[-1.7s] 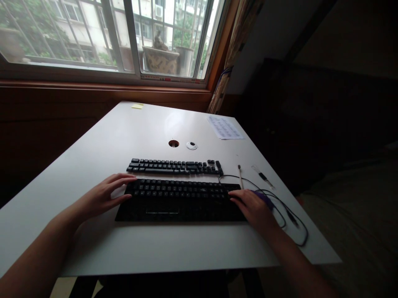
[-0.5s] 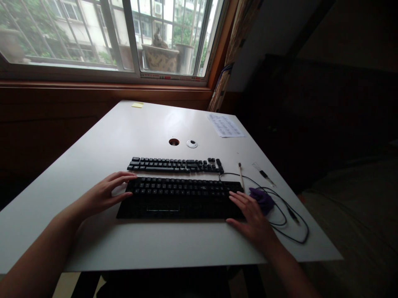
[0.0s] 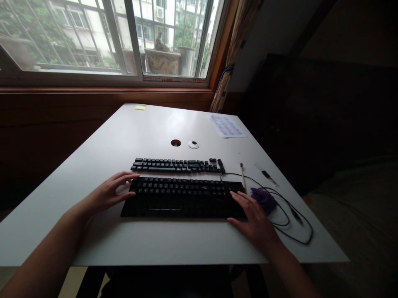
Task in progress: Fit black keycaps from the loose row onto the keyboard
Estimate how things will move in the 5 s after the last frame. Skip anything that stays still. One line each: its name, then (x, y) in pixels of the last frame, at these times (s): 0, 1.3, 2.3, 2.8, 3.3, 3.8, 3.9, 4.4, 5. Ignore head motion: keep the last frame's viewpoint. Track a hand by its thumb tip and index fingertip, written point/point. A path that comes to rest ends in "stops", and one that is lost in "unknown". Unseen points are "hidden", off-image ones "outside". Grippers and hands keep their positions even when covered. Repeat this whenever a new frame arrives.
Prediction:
small black keycap: (211, 160) (211, 160) (211, 160) (211, 160) (211, 160) (211, 160) (211, 160) (208, 157) (236, 187)
right hand: (230, 217)/(233, 196) (230, 216)/(233, 197) (231, 216)/(234, 199) (226, 175)/(221, 168) (217, 162)/(213, 159) (215, 157)/(210, 154) (214, 157)/(209, 153) (210, 158)/(207, 154) (240, 188)/(238, 185)

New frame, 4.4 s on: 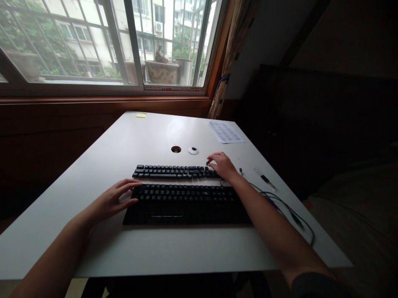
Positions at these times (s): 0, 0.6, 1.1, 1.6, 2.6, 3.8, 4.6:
small black keycap: (208, 163) (236, 193) (236, 197) stops
right hand: (210, 164)/(207, 160) (240, 194)/(238, 191) (241, 200)/(237, 198) (241, 201)/(235, 202) (235, 221)/(236, 201) stops

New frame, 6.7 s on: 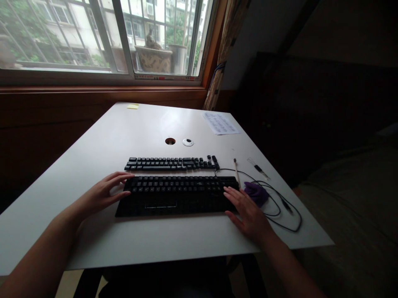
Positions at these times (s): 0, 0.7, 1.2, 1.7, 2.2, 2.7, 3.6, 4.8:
small black keycap: (209, 156) (209, 156) (209, 156) (208, 154) (221, 165) (235, 186) stops
right hand: (228, 211)/(224, 194) (217, 160)/(212, 155) (213, 156)/(208, 152) (209, 157)/(204, 154) (224, 167)/(220, 163) (238, 189)/(236, 183) (236, 191)/(233, 185) (233, 210)/(237, 189)

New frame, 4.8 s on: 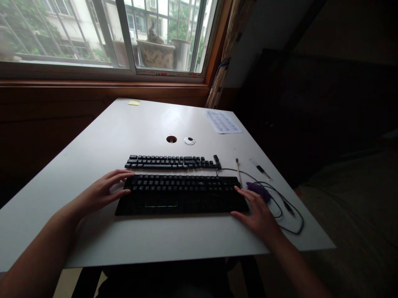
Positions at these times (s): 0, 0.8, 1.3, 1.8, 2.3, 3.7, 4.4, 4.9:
right hand: (234, 210)/(238, 190) (233, 212)/(239, 190) (232, 205)/(234, 186) (232, 204)/(233, 187) (242, 199)/(240, 188) stops

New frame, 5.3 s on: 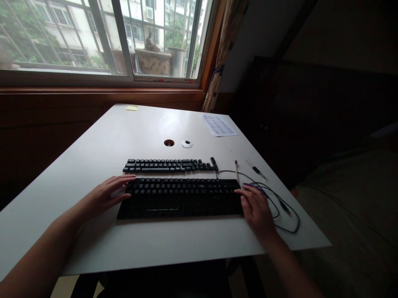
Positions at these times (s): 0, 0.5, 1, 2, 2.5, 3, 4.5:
long black keycap: (213, 161) (213, 161) (213, 158) (245, 188) (242, 189) stops
right hand: (242, 199)/(236, 191) (222, 161)/(219, 161) (213, 158)/(213, 157) (245, 190)/(243, 187) (243, 191)/(242, 190) stops

